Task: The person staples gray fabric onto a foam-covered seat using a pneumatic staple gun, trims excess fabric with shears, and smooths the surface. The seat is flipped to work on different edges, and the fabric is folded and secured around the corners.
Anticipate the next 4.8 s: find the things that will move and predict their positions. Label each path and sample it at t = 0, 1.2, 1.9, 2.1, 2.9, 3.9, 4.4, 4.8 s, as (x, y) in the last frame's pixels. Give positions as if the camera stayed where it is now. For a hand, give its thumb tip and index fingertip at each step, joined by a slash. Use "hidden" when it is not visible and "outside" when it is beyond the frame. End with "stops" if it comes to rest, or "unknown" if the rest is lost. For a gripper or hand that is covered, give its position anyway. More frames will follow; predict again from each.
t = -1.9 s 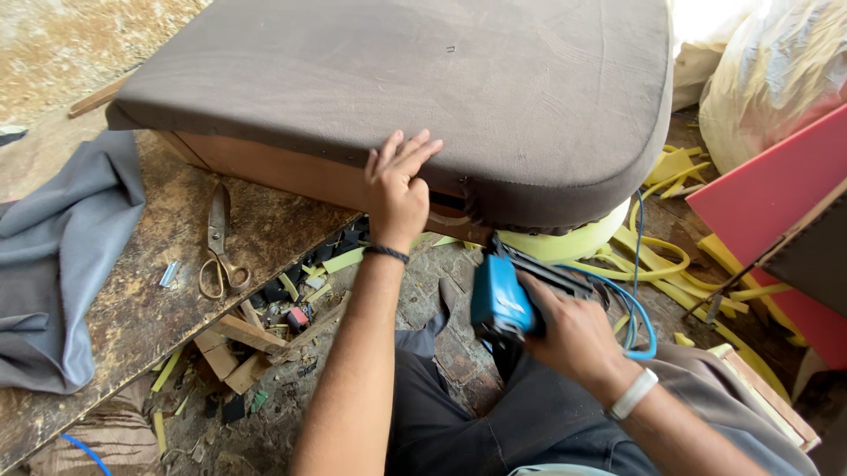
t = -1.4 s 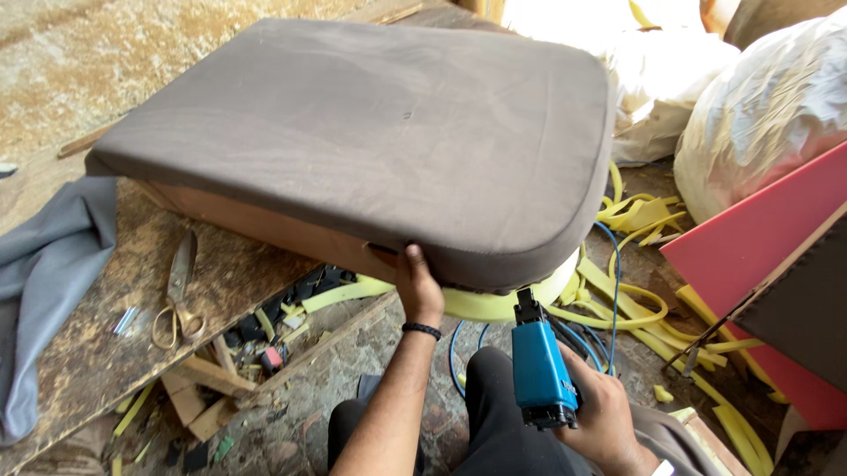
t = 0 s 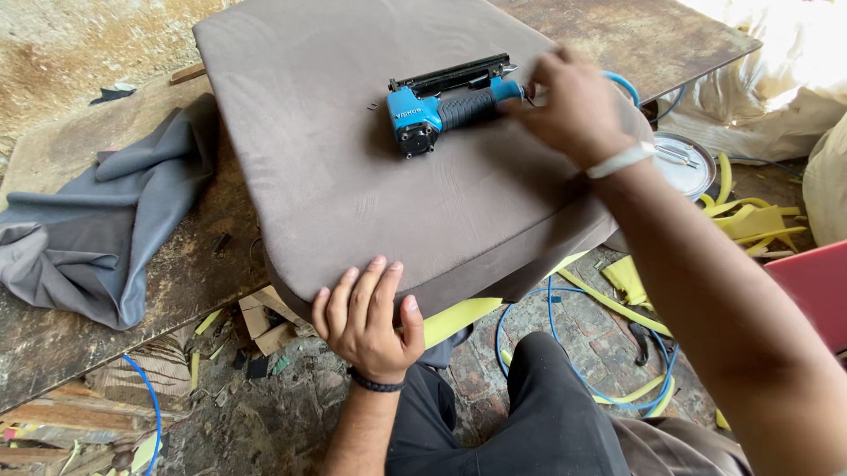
blue pneumatic staple gun: (443, 106) (443, 106) (443, 106) (443, 106) (443, 106) (443, 106) (395, 141) (603, 109)
gray fabric-covered seat: (404, 165) (414, 192) (418, 182) (413, 181) (402, 184) (396, 173) (382, 170) (395, 174)
left hand: (412, 293)/(398, 263) (517, 339)/(513, 309) (522, 305)/(534, 303) (529, 309)/(534, 304) (549, 283)/(578, 249) (575, 216)/(581, 172) (589, 229)/(582, 187) (572, 233)/(577, 187)
right hand: (508, 109)/(537, 87) (638, 267)/(622, 247) (588, 289)/(585, 279) (583, 284)/(579, 274) (567, 290)/(575, 280) (589, 288)/(581, 283) (413, 187)/(398, 116) (600, 157)/(637, 108)

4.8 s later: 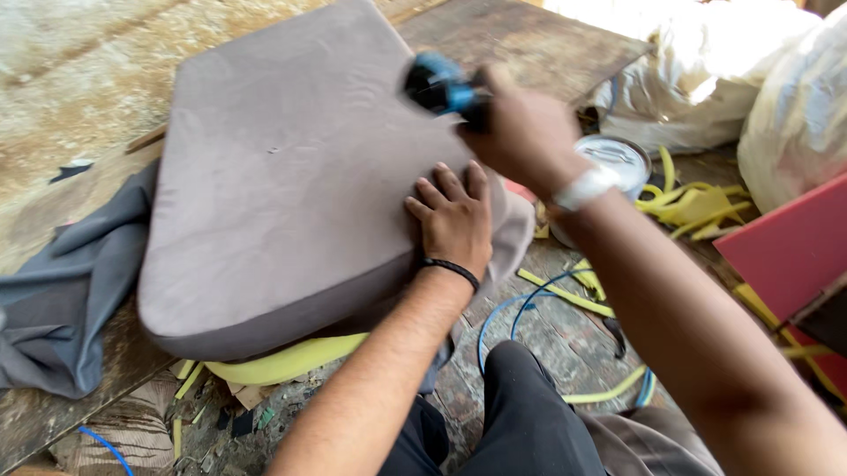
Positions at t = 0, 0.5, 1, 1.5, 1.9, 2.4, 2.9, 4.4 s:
blue pneumatic staple gun: (447, 90) (541, 289) (525, 282) (523, 304) (505, 309) (479, 317) (464, 322) (408, 334)
gray fabric-covered seat: (311, 185) (325, 192) (321, 190) (350, 204) (328, 212) (325, 210) stops
left hand: (475, 210)/(468, 168) (489, 192)/(487, 161) (479, 200)/(478, 166) (464, 319)/(468, 286) (441, 308)/(444, 304) (435, 307)/(443, 303) (421, 322)/(431, 325) (372, 351)/(368, 312)
right hand: (468, 134)/(487, 88) (539, 317)/(538, 310) (524, 309)/(514, 286) (515, 343)/(518, 331) (487, 342)/(495, 323) (466, 348)/(481, 346) (451, 354)/(464, 353) (412, 367)/(408, 340)

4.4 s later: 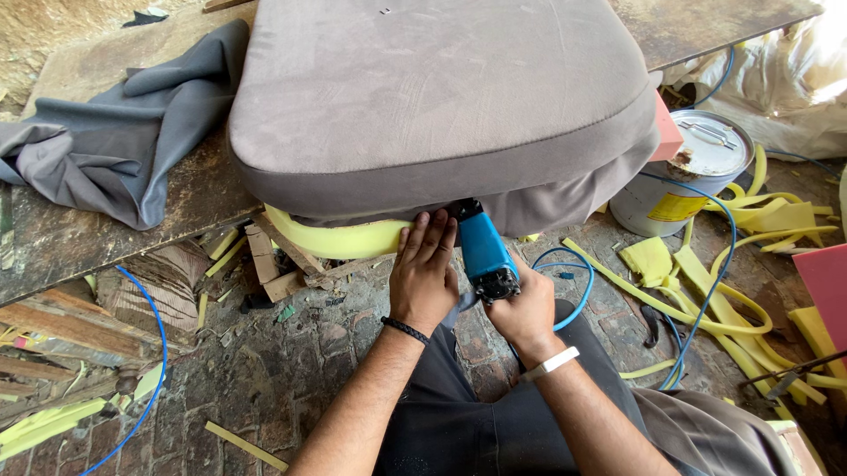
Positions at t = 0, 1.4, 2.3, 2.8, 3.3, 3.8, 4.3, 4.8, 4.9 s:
blue pneumatic staple gun: (484, 254) (569, 266) (566, 255) (603, 243) (618, 247) (602, 235) (624, 244) (618, 129) (568, 96)
gray fabric-covered seat: (437, 86) (440, 91) (443, 90) (438, 90) (443, 89) (447, 89) (421, 88) (324, 71) (333, 74)
left hand: (442, 262)/(450, 220) (497, 237)/(536, 185) (505, 256)/(521, 204) (514, 249)/(537, 192) (543, 238)/(578, 180) (545, 246)/(563, 197) (507, 239)/(511, 232) (329, 253)/(337, 242) (321, 252)/(313, 246)
right hand: (489, 285)/(490, 258) (540, 290)/(548, 285) (539, 277)/(549, 280) (578, 269)/(583, 264) (594, 273)/(598, 270) (582, 264)/(589, 242) (600, 275)/(603, 275) (614, 163)/(629, 129) (583, 126)/(581, 97)

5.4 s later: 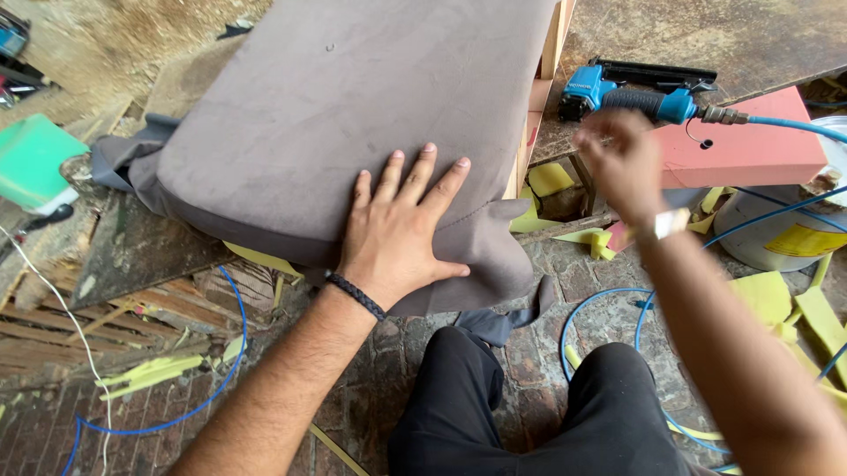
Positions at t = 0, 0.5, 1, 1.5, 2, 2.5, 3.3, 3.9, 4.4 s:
blue pneumatic staple gun: (627, 95) (627, 95) (627, 95) (627, 95) (580, 108) (529, 300) (531, 286) (544, 286) (542, 282)
gray fabric-covered seat: (364, 119) (366, 133) (373, 129) (380, 107) (384, 88) (387, 112) stops
left hand: (463, 274)/(467, 155) (463, 267)/(452, 163) (494, 199)/(520, 124) (491, 189)/(518, 135) (491, 181)/(515, 134) (497, 219)/(518, 142) (505, 216)/(520, 149) stops
right hand: (579, 137)/(585, 129) (493, 243)/(498, 238) (494, 226)/(497, 227) (571, 158)/(584, 141) (590, 138)/(616, 110) (504, 334)/(495, 300) (501, 306)/(496, 279) (570, 301)/(549, 256) (576, 288)/(548, 246)

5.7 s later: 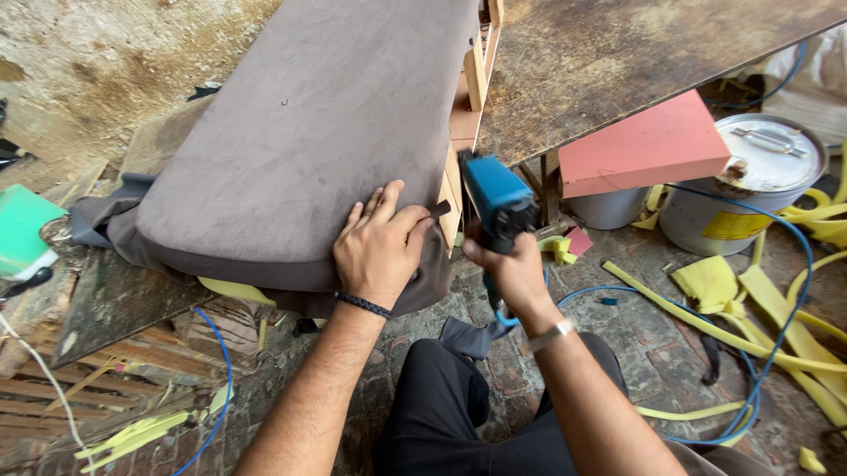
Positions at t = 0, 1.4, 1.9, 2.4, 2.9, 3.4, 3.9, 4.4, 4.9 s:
blue pneumatic staple gun: (495, 205) (570, 356) (584, 358) (557, 348) (487, 191) (461, 196) (492, 177) (445, 164) (495, 242)
gray fabric-covered seat: (318, 139) (294, 181) (294, 181) (294, 181) (294, 181) (312, 131) (307, 135) (311, 127) (307, 135)
left hand: (425, 221)/(419, 212) (473, 456)/(482, 404) (489, 448)/(500, 397) (486, 373)/(517, 393) (427, 237)/(409, 171) (424, 219)/(408, 170) (420, 218)/(417, 215) (427, 207)/(400, 161) (427, 202)/(406, 167)
right hand: (466, 247)/(471, 237) (594, 367)/(573, 347) (603, 370)/(591, 346) (561, 383)/(527, 350) (450, 235)/(467, 206) (435, 229)/(450, 190) (447, 215)/(451, 200) (431, 196)/(452, 177) (527, 267)/(506, 208)

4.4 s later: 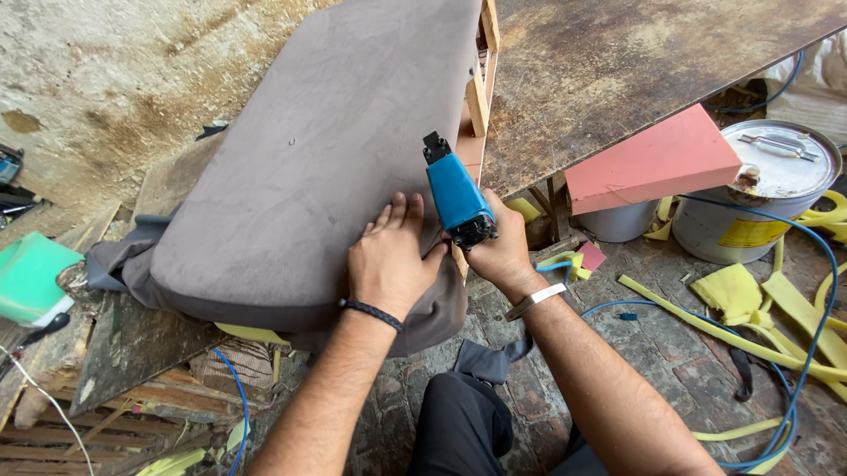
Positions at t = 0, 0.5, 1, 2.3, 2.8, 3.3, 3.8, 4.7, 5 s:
blue pneumatic staple gun: (458, 194) (513, 271) (511, 255) (495, 299) (511, 293) (502, 313) (491, 335) (443, 357) (443, 359)
gray fabric-covered seat: (324, 172) (320, 179) (317, 181) (311, 193) (310, 212) (310, 212) (310, 212) (290, 225) (290, 223)
left hand: (442, 239)/(412, 194) (442, 234)/(418, 200) (439, 234)/(419, 203) (438, 230)/(422, 201) (424, 251)/(414, 219) (406, 337)/(381, 306) (434, 367)/(428, 320) (431, 370)/(421, 337) (430, 368)/(423, 346)
right hand: (445, 228)/(465, 207) (549, 295)/(523, 236) (539, 264)/(497, 228) (515, 315)/(494, 269) (514, 334)/(513, 303) (505, 351)/(489, 318) (483, 374)/(488, 354) (451, 387)/(451, 345) (451, 384)/(455, 351)

